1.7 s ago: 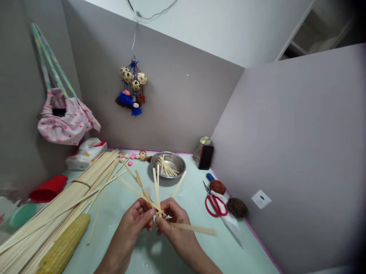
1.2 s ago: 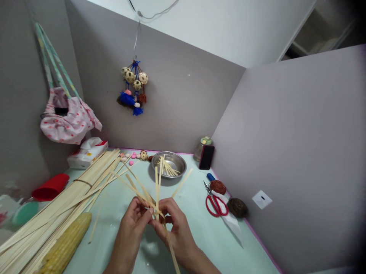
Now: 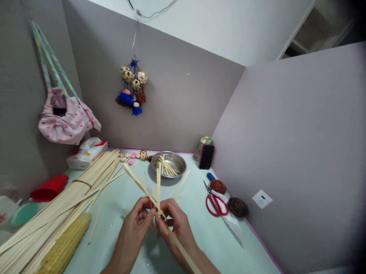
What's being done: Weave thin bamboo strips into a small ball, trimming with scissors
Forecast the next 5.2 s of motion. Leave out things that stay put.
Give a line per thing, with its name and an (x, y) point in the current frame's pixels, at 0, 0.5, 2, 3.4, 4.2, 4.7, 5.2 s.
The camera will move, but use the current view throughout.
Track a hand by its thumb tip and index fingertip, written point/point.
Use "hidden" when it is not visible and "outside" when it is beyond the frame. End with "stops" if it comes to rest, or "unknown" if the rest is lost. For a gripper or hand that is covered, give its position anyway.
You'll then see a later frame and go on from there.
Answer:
left hand: (160, 208)/(157, 208) (156, 205)/(156, 197) (159, 209)/(153, 215) (152, 206)/(141, 190) (154, 204)/(149, 211) (153, 205)/(148, 204) (151, 203)/(147, 202)
right hand: (156, 217)/(157, 218) (152, 227)/(151, 214) (153, 217)/(159, 220) (151, 230)/(156, 207) (153, 223)/(160, 195) (156, 220)/(160, 195) (151, 226)/(155, 199)

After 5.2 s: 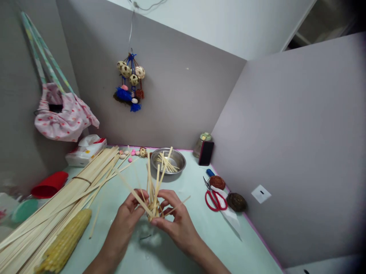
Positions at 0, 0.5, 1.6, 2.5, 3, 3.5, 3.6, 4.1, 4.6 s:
partly woven bamboo strip ball: (154, 212) (156, 207) (154, 213) (154, 206) (155, 206) (150, 203) (151, 204) (160, 212) (162, 219)
left hand: (150, 198)/(147, 197) (155, 202)/(161, 194) (151, 208)/(151, 209) (150, 197)/(150, 200) (152, 197)/(150, 203) (147, 194)/(145, 199) (149, 195)/(148, 198) (159, 204)/(158, 208) (161, 212)/(161, 212)
right hand: (151, 220)/(155, 195) (154, 214)/(153, 199) (150, 222)/(148, 208) (209, 154)/(213, 153) (206, 153)/(210, 153) (173, 202)/(172, 181) (162, 233)/(163, 192) (156, 223)/(156, 205) (157, 233)/(157, 213)

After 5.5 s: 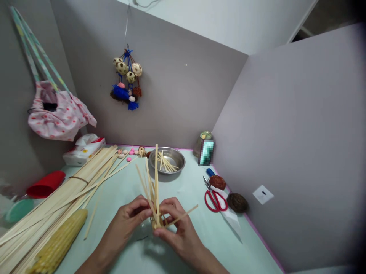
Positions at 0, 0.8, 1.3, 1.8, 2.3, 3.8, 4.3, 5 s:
partly woven bamboo strip ball: (157, 221) (157, 222) (157, 221) (153, 222) (155, 215) (155, 219) (159, 210) (159, 208)
left hand: (155, 209)/(157, 213) (153, 212)/(155, 213) (154, 207)/(149, 212) (150, 202)/(148, 200) (153, 207)/(154, 205) (157, 210)/(150, 214) (158, 213)/(156, 195) (159, 214)/(153, 202)
right hand: (152, 234)/(153, 213) (152, 236)/(151, 217) (153, 232)/(153, 214) (149, 245)/(153, 211) (155, 226)/(157, 217) (156, 224)/(155, 221) (162, 213)/(164, 202) (160, 222)/(164, 200)

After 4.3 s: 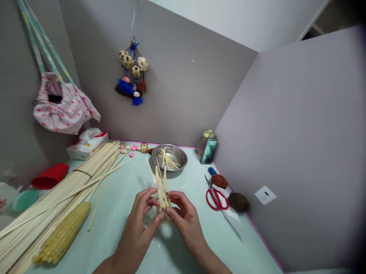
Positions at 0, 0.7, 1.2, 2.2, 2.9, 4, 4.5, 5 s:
left hand: (161, 209)/(159, 191) (162, 210)/(157, 197) (162, 209)/(157, 197) (161, 212)/(161, 204) (158, 204)/(157, 200) (159, 205)/(157, 204) (160, 207)/(158, 208) (162, 211)/(159, 209)
right hand: (165, 209)/(167, 198) (164, 218)/(168, 197) (167, 214)/(168, 199) (167, 215)/(168, 203) (167, 209)/(169, 198) (167, 205)/(166, 204) stops

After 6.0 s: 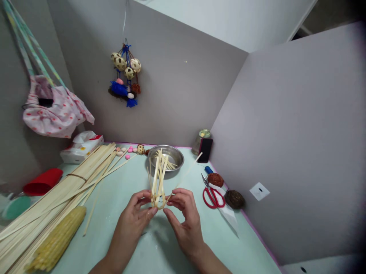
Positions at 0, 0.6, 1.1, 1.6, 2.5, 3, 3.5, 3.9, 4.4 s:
left hand: (156, 204)/(151, 195) (157, 205)/(151, 195) (160, 209)/(157, 200) (160, 209)/(156, 203) (162, 210)/(155, 200) (159, 210)/(157, 196) (160, 210)/(159, 202) (159, 211)/(162, 206) (157, 208)/(165, 201)
right hand: (168, 208)/(169, 201) (163, 211)/(168, 198) (162, 214)/(167, 199) (163, 211)/(169, 193) (160, 214)/(167, 198) (164, 213)/(169, 201) (162, 214)/(166, 201) (161, 211)/(166, 201) (159, 213)/(164, 204)

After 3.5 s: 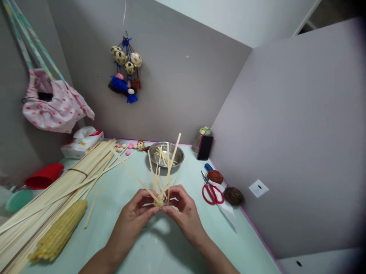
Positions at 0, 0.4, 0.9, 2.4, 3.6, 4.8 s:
left hand: (160, 205)/(158, 197) (158, 205)/(162, 201) (156, 202)/(164, 196) (148, 193)/(144, 186) (156, 201)/(165, 201) (156, 203)/(159, 194)
right hand: (161, 208)/(166, 196) (160, 206)/(166, 196) (159, 208)/(164, 199) (162, 210)/(163, 203) (156, 212)/(157, 199) (160, 206)/(163, 195)

